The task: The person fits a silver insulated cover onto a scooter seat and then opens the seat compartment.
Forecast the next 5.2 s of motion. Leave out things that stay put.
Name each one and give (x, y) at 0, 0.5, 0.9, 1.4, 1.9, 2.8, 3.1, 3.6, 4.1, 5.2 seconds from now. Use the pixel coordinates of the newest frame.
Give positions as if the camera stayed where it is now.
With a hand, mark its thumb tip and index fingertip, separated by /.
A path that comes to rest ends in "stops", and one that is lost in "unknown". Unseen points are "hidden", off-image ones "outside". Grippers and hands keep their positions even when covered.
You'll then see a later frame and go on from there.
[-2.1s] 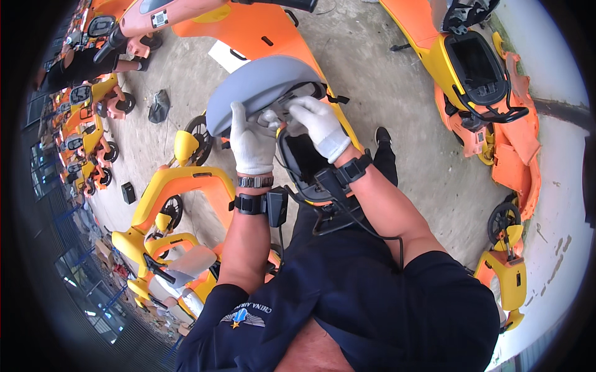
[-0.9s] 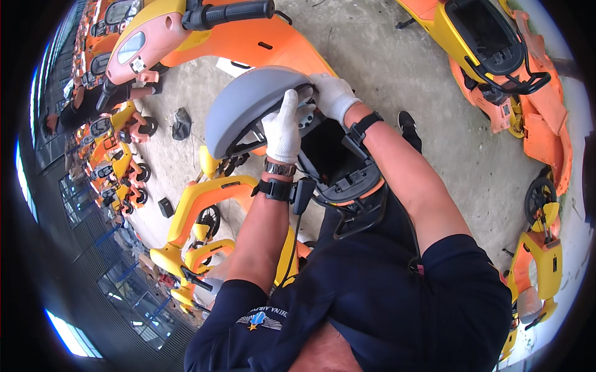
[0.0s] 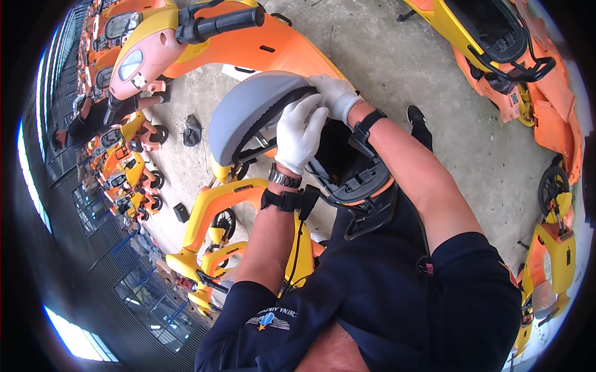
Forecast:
scooter seat with silver and grey cover: (253, 110) (253, 107) (261, 110) (268, 108) (280, 99) (286, 94) (286, 92) (281, 97) (282, 105) (263, 114)
left hand: (324, 112)/(321, 101) (330, 103)/(325, 104) (343, 120)/(343, 127) (339, 130)/(334, 128) (344, 113)/(341, 110) (350, 97)/(350, 92) (351, 124)/(351, 123) (362, 129)/(368, 117) (369, 143)/(362, 133) (273, 143)/(283, 131)
right hand: (317, 95)/(317, 87) (318, 98)/(317, 89) (322, 97)/(321, 83) (328, 88)/(324, 79) (345, 74)/(338, 77) (356, 67)/(349, 71) (352, 65)/(345, 71) (345, 63)/(347, 75) (353, 78)/(351, 77) (337, 58)/(320, 43)

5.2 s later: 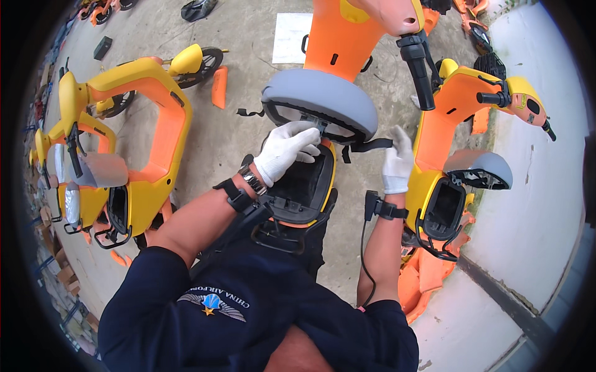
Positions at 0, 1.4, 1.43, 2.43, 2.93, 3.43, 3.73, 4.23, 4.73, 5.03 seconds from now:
scooter seat with silver and grey cover: (319, 102) (306, 128) (305, 128) (300, 137) (298, 139) (303, 138) (295, 162) (292, 173) (306, 169) (312, 153)
left hand: (318, 134)/(318, 131) (321, 149)/(331, 142) (321, 150)/(332, 143) (325, 168)/(332, 168) (316, 171)/(320, 169) (289, 174)/(284, 151) (270, 218)/(293, 184) (268, 230)/(290, 208) (267, 220)/(283, 177) (272, 191)/(280, 131)
right hand: (389, 144)/(394, 128) (341, 115)/(341, 106) (339, 114)/(340, 105) (335, 129)/(338, 129) (333, 134)/(337, 133) (348, 152)/(349, 135) (317, 182)/(318, 158) (296, 173)/(296, 148) (319, 141)/(322, 122) (340, 151)/(341, 135)

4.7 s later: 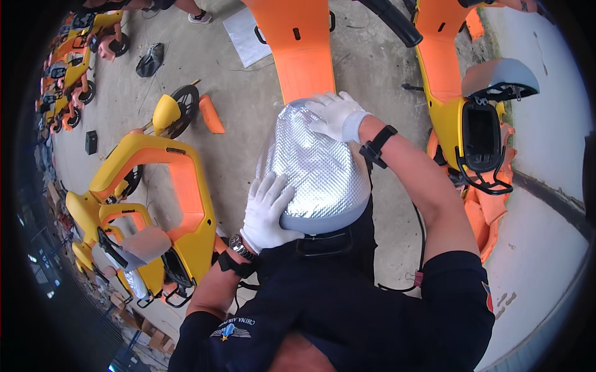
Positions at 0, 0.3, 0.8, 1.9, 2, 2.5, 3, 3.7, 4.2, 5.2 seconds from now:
scooter seat with silver and grey cover: (314, 167) (309, 151) (299, 94) (305, 97) (303, 95) (298, 97) (294, 97) (291, 96) (294, 91) (291, 89)
left hand: (299, 233)/(293, 189) (285, 211)/(264, 150) (256, 114)/(246, 92) (278, 131)/(278, 100) (279, 125)/(276, 100) (278, 120)/(279, 101) (279, 119)/(277, 108) (282, 118)/(284, 93) (288, 113)/(286, 99) (286, 108)/(285, 99)
right hand: (314, 131)/(308, 109) (339, 132)/(333, 114) (340, 133)/(351, 96) (304, 125)/(312, 134) (307, 125)/(315, 133) (309, 118)/(310, 128) (326, 124)/(303, 112) (306, 133)/(302, 118) (305, 126)/(314, 112) (301, 122)/(310, 108)

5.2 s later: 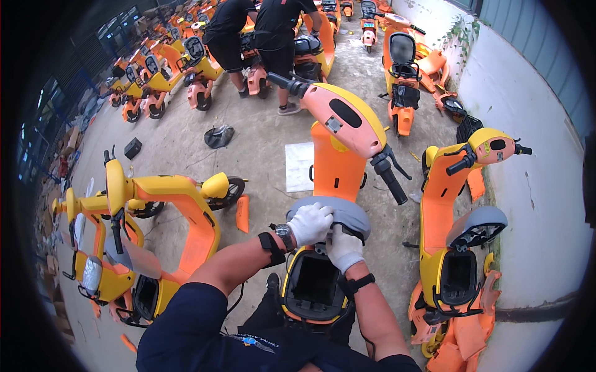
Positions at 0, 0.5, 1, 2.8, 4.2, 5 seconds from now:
left hand: (326, 225)/(328, 220) (325, 223)/(326, 217) (304, 217)/(304, 212) (306, 218)/(304, 215) (297, 230)/(300, 220) (305, 253)/(306, 250)
right hand: (329, 239)/(338, 232) (326, 240)/(337, 231) (327, 241)/(337, 231) (310, 238)/(312, 225) (318, 230)/(322, 223) (307, 235)/(314, 233)

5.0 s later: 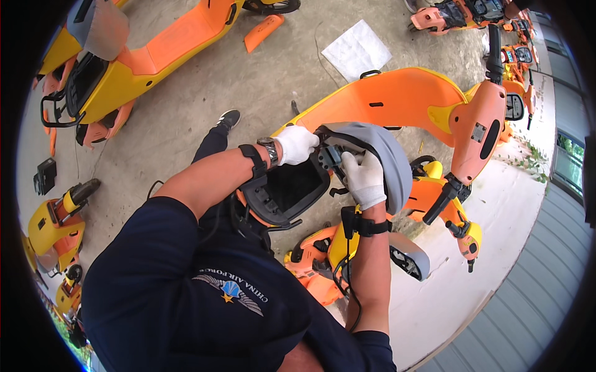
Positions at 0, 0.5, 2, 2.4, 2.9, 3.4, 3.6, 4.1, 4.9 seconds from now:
scooter seat with silver and grey cover: (371, 158) (373, 158) (391, 178) (396, 184) (394, 187) (397, 191) (397, 189) (391, 188) (378, 170)
left hand: (314, 152)/(315, 147) (313, 149)/(313, 143) (371, 147)/(393, 162) (381, 183)/(397, 190) (384, 180)/(396, 187) (387, 180)/(395, 186) (393, 182)/(401, 187) (392, 183)/(402, 188) (395, 188)/(398, 174)
right hand: (348, 155)/(352, 157) (342, 146)/(347, 151) (377, 195)/(373, 201) (377, 196)/(370, 199) (383, 199)/(379, 201) (387, 205)/(383, 208) (385, 197)/(379, 200) (376, 189)/(365, 188) (309, 229)/(308, 232)

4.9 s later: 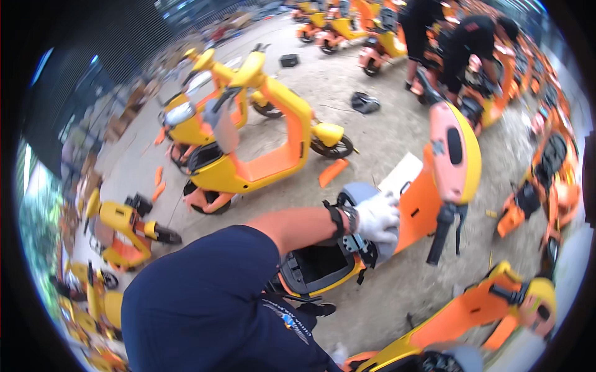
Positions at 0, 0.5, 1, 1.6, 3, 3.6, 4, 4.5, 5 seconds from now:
scooter seat with silver and grey cover: (368, 219) (360, 210) (339, 234) (310, 264) (313, 269) (317, 265) (316, 267) (316, 263) (311, 271)
left hand: (392, 238)/(392, 224) (393, 243)/(391, 230) (318, 244)/(318, 223) (288, 233)/(276, 245) (300, 241)/(290, 245) (347, 236)/(342, 240) (355, 249)/(351, 250) stops
right hand: (346, 340)/(343, 343) (384, 346)/(382, 350) (375, 258)/(374, 258) (359, 257)/(354, 263) (358, 260)/(356, 265) (355, 258)/(354, 262) (360, 254)/(362, 256) (356, 255)/(358, 256) (356, 256)/(356, 258)

